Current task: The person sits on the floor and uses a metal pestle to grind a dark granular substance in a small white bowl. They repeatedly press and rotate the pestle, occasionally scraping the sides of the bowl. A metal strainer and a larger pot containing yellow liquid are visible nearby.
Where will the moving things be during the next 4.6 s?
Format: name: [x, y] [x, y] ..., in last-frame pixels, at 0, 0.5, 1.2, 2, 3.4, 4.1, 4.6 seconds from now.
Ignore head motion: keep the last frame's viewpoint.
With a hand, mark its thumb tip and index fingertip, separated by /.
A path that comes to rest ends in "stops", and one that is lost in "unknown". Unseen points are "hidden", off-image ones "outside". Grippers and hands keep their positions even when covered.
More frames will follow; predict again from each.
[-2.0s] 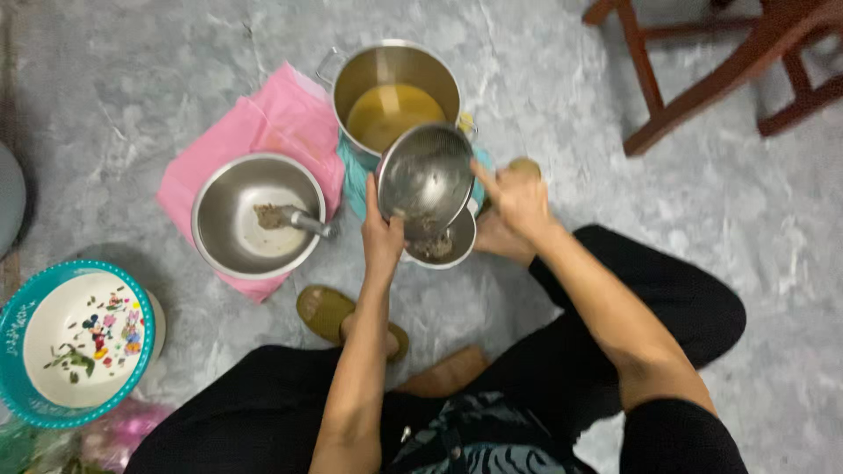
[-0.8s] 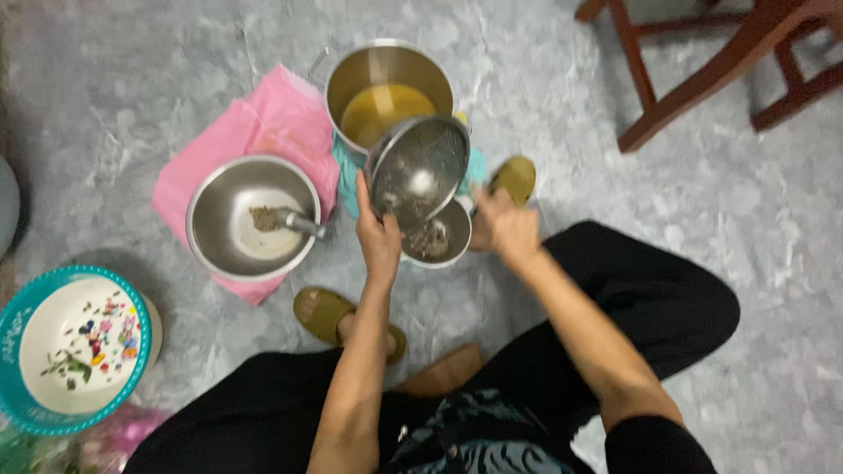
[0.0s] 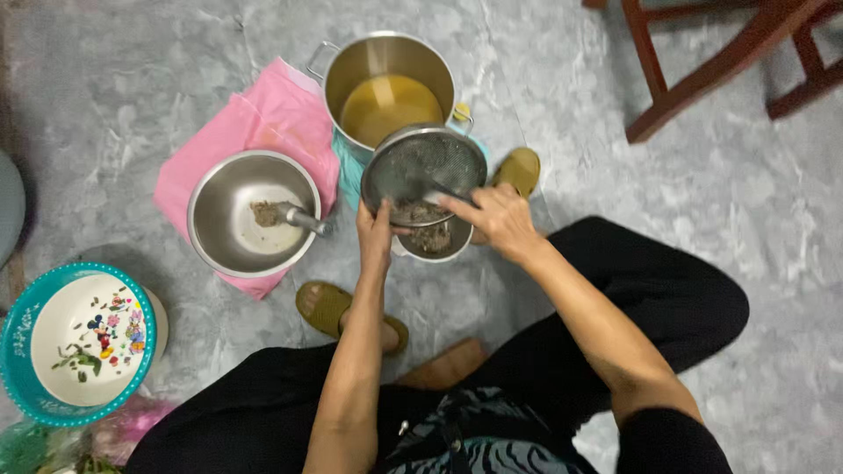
round metal strainer: [424, 175] [427, 182] [429, 174] [429, 174] [400, 174] [393, 180] [386, 172]
short metal spoon: [437, 192] [429, 172] [433, 187] [446, 209] [445, 215] [455, 227] [463, 209]
left hand: [386, 203]/[379, 185] [383, 196]/[387, 189] [383, 196]/[382, 182] [386, 197]/[369, 171] [363, 207]/[343, 176] [361, 212]/[337, 182] [356, 211]/[331, 187]
right hand: [466, 218]/[440, 202] [470, 213]/[451, 187] [480, 220]/[455, 202] [487, 236]/[464, 217] [493, 251]/[475, 232] [502, 246]/[473, 224] [503, 225]/[500, 222]

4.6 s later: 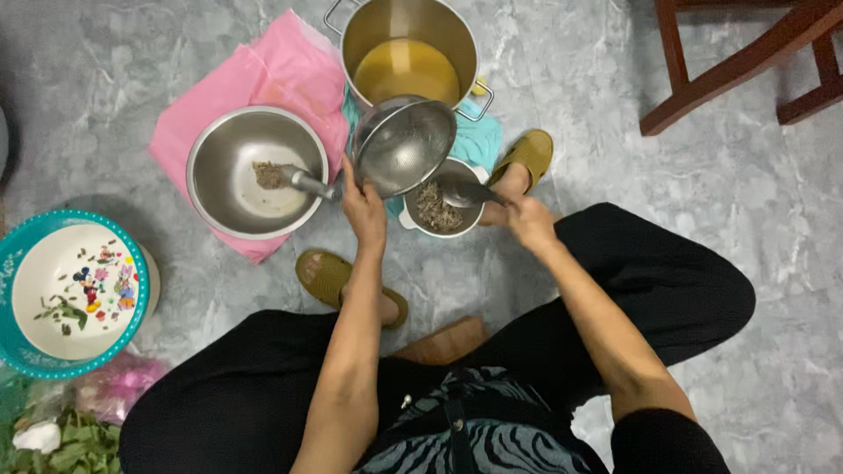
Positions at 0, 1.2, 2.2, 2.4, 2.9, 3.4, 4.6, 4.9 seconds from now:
round metal strainer: [403, 145] [375, 140] [237, 200] [222, 191] [266, 174] stops
short metal spoon: [472, 192] [417, 166] [249, 197] [241, 190] [278, 170] stops
metal pestle: [298, 180] [298, 180] [313, 177] [363, 165] [460, 203] [459, 169] [439, 189] [439, 171]
left hand: [365, 184]/[342, 157] [347, 188]/[320, 157] [243, 236]/[231, 238] [222, 215]/[171, 235] [245, 208]/[240, 205] [287, 280]/[283, 280] [448, 261]/[468, 228] [446, 259]/[467, 227]
right hand: [510, 211]/[507, 208] [470, 188]/[457, 168] [343, 195]/[340, 181] [405, 176]/[403, 166] [460, 198]/[473, 192] [489, 146]/[487, 162] [453, 168]/[448, 184] [455, 163]/[452, 176]

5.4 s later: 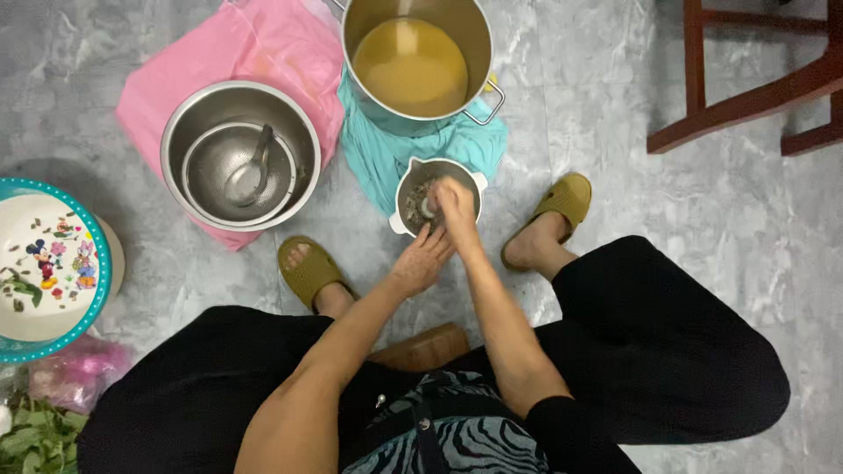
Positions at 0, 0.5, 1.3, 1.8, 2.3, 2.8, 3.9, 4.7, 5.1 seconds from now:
metal pestle: [431, 205] [444, 203] [448, 185] [452, 193] [455, 197] [449, 198] [468, 167] [459, 189] [451, 192]
left hand: [438, 268]/[459, 235] [433, 265]/[461, 232] [434, 267]/[460, 231] [432, 266]/[459, 229] [433, 264]/[461, 228] [449, 259]/[475, 235] [454, 246]/[482, 233] [449, 242]/[479, 231] [442, 242]/[472, 228]
right hand: [438, 175]/[435, 189] [458, 171]/[452, 188] [464, 161]/[456, 178] [466, 162]/[460, 180] [479, 166]/[465, 184] [465, 167]/[456, 184] [495, 168]/[481, 182] [478, 170]/[472, 186] [463, 173]/[460, 188]

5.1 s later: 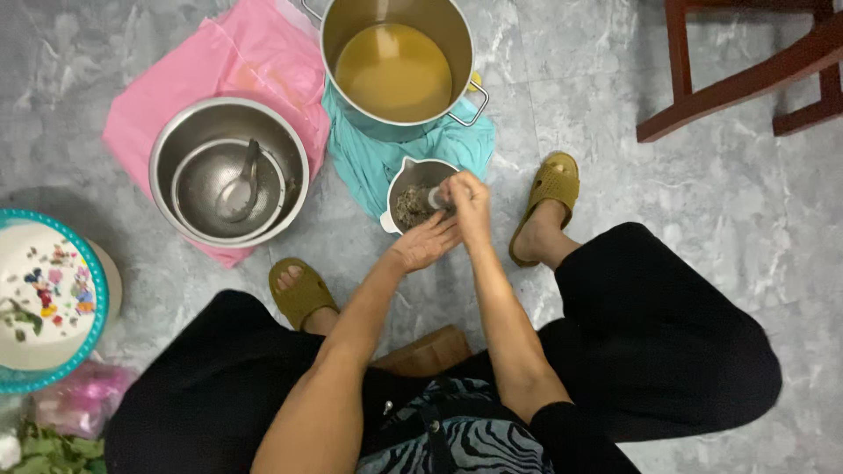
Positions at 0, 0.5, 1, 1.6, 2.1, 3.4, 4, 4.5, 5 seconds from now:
metal pestle: [439, 196] [436, 193] [429, 195] [432, 177] [436, 181] [445, 195] [429, 204] stops
left hand: [437, 247]/[465, 231] [442, 248]/[463, 234] [442, 250]/[457, 238] [443, 252]/[468, 232] [444, 256]/[466, 233] [431, 242]/[443, 229] [438, 260]/[466, 246] [434, 264]/[463, 251] [435, 269]/[459, 247]
right hand: [450, 177]/[447, 192] [447, 176]/[444, 192] [438, 171]/[436, 184] [442, 161]/[437, 174] [446, 160]/[441, 175] [461, 169]/[456, 185] [436, 177]/[432, 190] [439, 176]/[437, 193] [431, 177]/[429, 189]

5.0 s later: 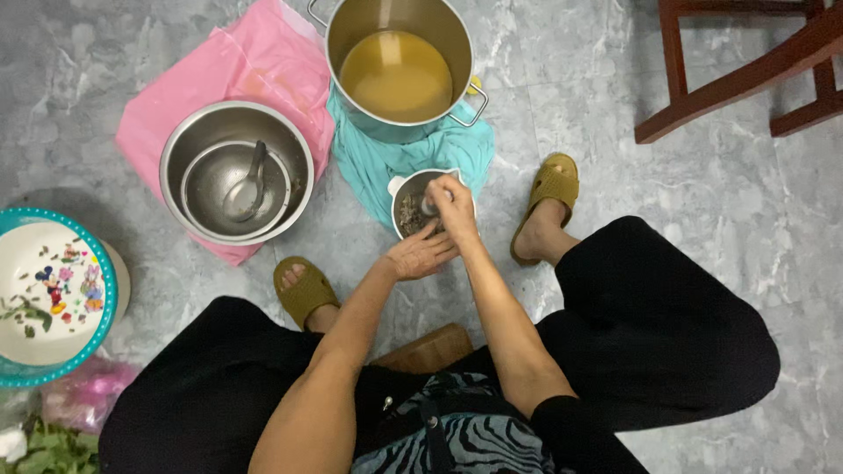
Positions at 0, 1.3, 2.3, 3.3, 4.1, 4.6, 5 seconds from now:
right hand: [432, 179]/[430, 192] [418, 181]/[421, 192] [414, 191]/[417, 201] [418, 194]/[419, 204] [419, 186]/[421, 197] [433, 181]/[432, 195] [433, 176]/[433, 188]

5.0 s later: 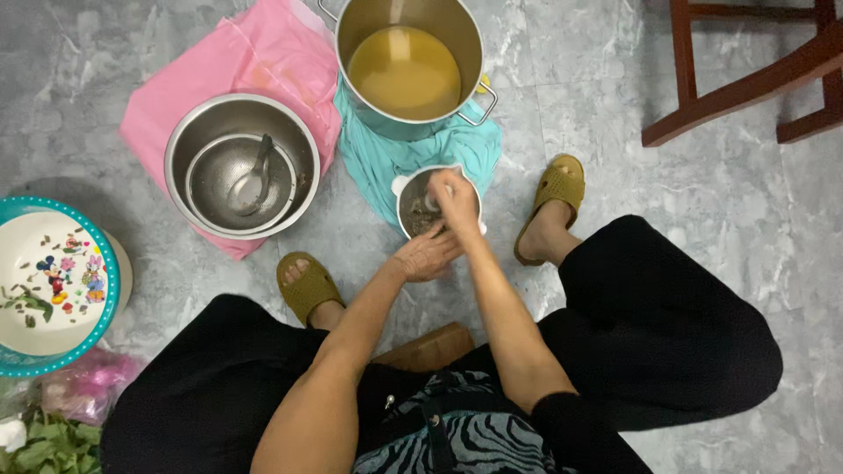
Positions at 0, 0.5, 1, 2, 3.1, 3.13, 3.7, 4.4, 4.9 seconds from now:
metal pestle: [433, 198] [433, 199] [432, 204] [437, 192] [423, 199] [419, 207] [424, 203] [425, 187] [423, 186]
left hand: [450, 275]/[468, 246] [448, 276]/[466, 246] [450, 278]/[461, 248] [400, 198]/[398, 183] [401, 208]/[400, 224] [402, 209]/[400, 224] [402, 208]/[402, 221] [402, 211]/[403, 226] [416, 228]/[416, 242]
right hand: [438, 173]/[437, 185] [433, 177]/[433, 189] [429, 182]/[430, 195] [460, 181]/[450, 193] [422, 190]/[419, 194] [420, 191]/[418, 195] [417, 189]/[415, 194] [430, 173]/[428, 188] [425, 175]/[421, 185]

